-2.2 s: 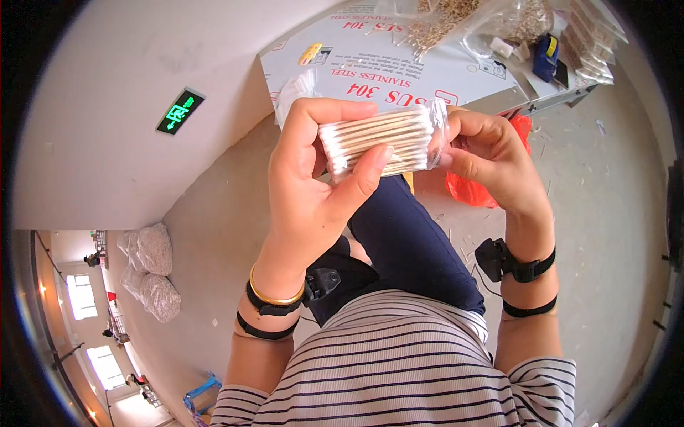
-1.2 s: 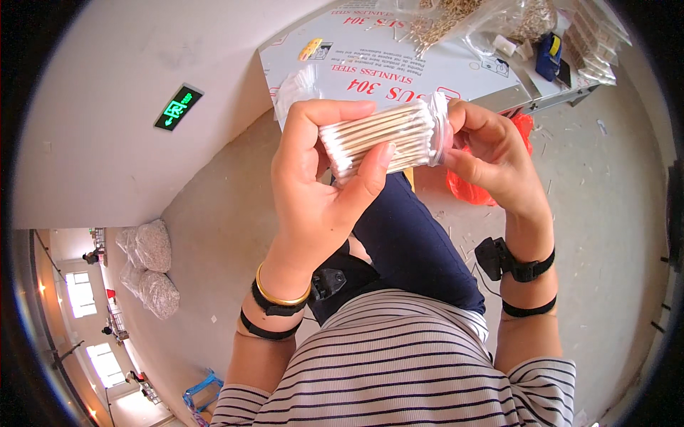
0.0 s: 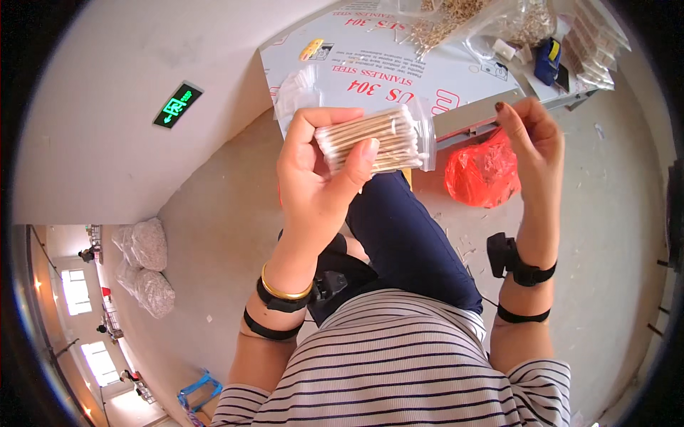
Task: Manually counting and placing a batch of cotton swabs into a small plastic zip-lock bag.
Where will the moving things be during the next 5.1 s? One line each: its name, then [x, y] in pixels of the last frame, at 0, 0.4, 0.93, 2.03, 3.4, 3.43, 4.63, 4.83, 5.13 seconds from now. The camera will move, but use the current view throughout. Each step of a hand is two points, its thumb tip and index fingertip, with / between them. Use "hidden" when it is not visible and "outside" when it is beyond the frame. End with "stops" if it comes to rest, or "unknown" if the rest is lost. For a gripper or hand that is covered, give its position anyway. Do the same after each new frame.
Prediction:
small zip-lock bag of cotton swabs: [375, 140] [384, 147] [383, 156] [373, 158] [347, 158] [348, 159] [369, 159] [369, 169] [364, 205]
single wooden cotton swab: hidden hidden hidden hidden hidden hidden [410, 141] [414, 152] [417, 186]
left hand: [375, 147]/[355, 117] [382, 152]/[362, 120] [386, 161]/[364, 129] [370, 160]/[352, 131] [343, 174]/[323, 146] [345, 175]/[323, 146] [368, 171]/[328, 147] [363, 183]/[320, 157] [367, 227]/[302, 192]
right hand: [491, 116]/[489, 117] [446, 164]/[446, 156] [431, 176]/[434, 166] [475, 139]/[474, 127] [411, 154]/[410, 144] [412, 152]/[410, 142] [454, 156]/[460, 117] [466, 172]/[465, 133] [457, 190]/[455, 158]

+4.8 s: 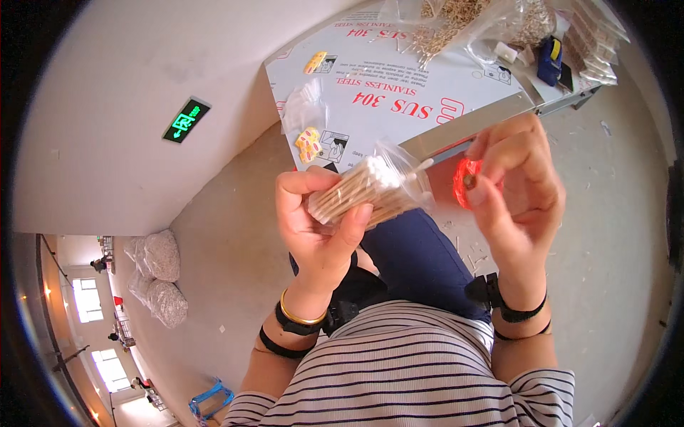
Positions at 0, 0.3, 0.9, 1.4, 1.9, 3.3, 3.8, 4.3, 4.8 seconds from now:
small zip-lock bag of cotton swabs: [369, 191] [364, 228] [371, 262] [374, 265] [365, 265] [368, 287] [348, 286] [340, 289] [343, 318]
single wooden cotton swab: [413, 173] [414, 208] [424, 236] [427, 235] [420, 236] [407, 247] [395, 254] [396, 271] [399, 309]
left hand: [363, 206]/[321, 181] [367, 250]/[304, 218] [388, 293]/[318, 262] [387, 296]/[321, 268] [378, 293]/[309, 263] [381, 312]/[323, 295] [359, 310]/[302, 293] [341, 315]/[275, 280] [335, 342]/[274, 307]
right hand: [463, 192]/[462, 152] [453, 213]/[451, 181] [464, 229]/[465, 212] [468, 228]/[467, 220] [471, 227]/[472, 218] [452, 236]/[451, 237] [466, 227]/[467, 227] [434, 277]/[443, 259] [463, 307]/[451, 292]

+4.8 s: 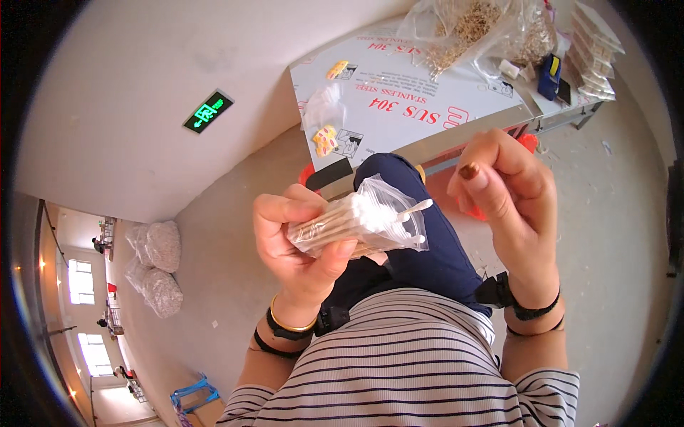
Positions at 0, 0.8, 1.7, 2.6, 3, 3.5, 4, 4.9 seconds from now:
small zip-lock bag of cotton swabs: [358, 220] [384, 291] [379, 291] [328, 248] [323, 228] [313, 223] [299, 193] [278, 189]
single wooden cotton swab: [408, 212] [430, 250] [416, 246] [376, 231] [363, 209] [351, 194] [337, 156] [314, 166]
left hand: [349, 242]/[296, 209] [385, 310]/[334, 302] [381, 307]/[334, 309] [324, 266]/[273, 240] [316, 240]/[283, 220] [325, 243]/[274, 223] [304, 208]/[269, 194] [268, 199]/[262, 188]
right hand: [460, 176]/[450, 181] [470, 237]/[474, 239] [457, 238]/[457, 240] [546, 148]/[543, 142] [407, 210]/[405, 194] [390, 187]/[368, 177] [369, 152]/[355, 141] [326, 126]/[314, 119]

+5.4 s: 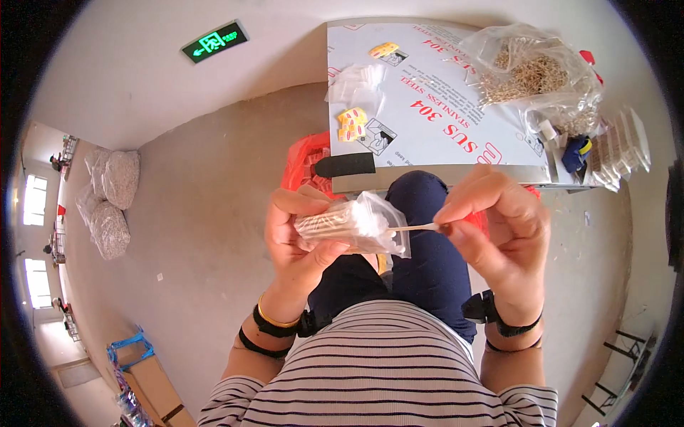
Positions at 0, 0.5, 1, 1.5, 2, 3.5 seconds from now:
small zip-lock bag of cotton swabs: [352, 224] [346, 200] [340, 188] [356, 176] [364, 171] [371, 177]
left hand: [348, 245]/[315, 208] [315, 223]/[321, 184] [316, 180]/[320, 169] [355, 185]/[346, 167] [352, 168]/[356, 163] [375, 180]/[375, 170]
right hand: [445, 230]/[443, 216] [415, 180]/[388, 163] [379, 155]/[341, 156] [381, 161]/[368, 156] [375, 158]/[367, 158] [378, 167]/[383, 167]

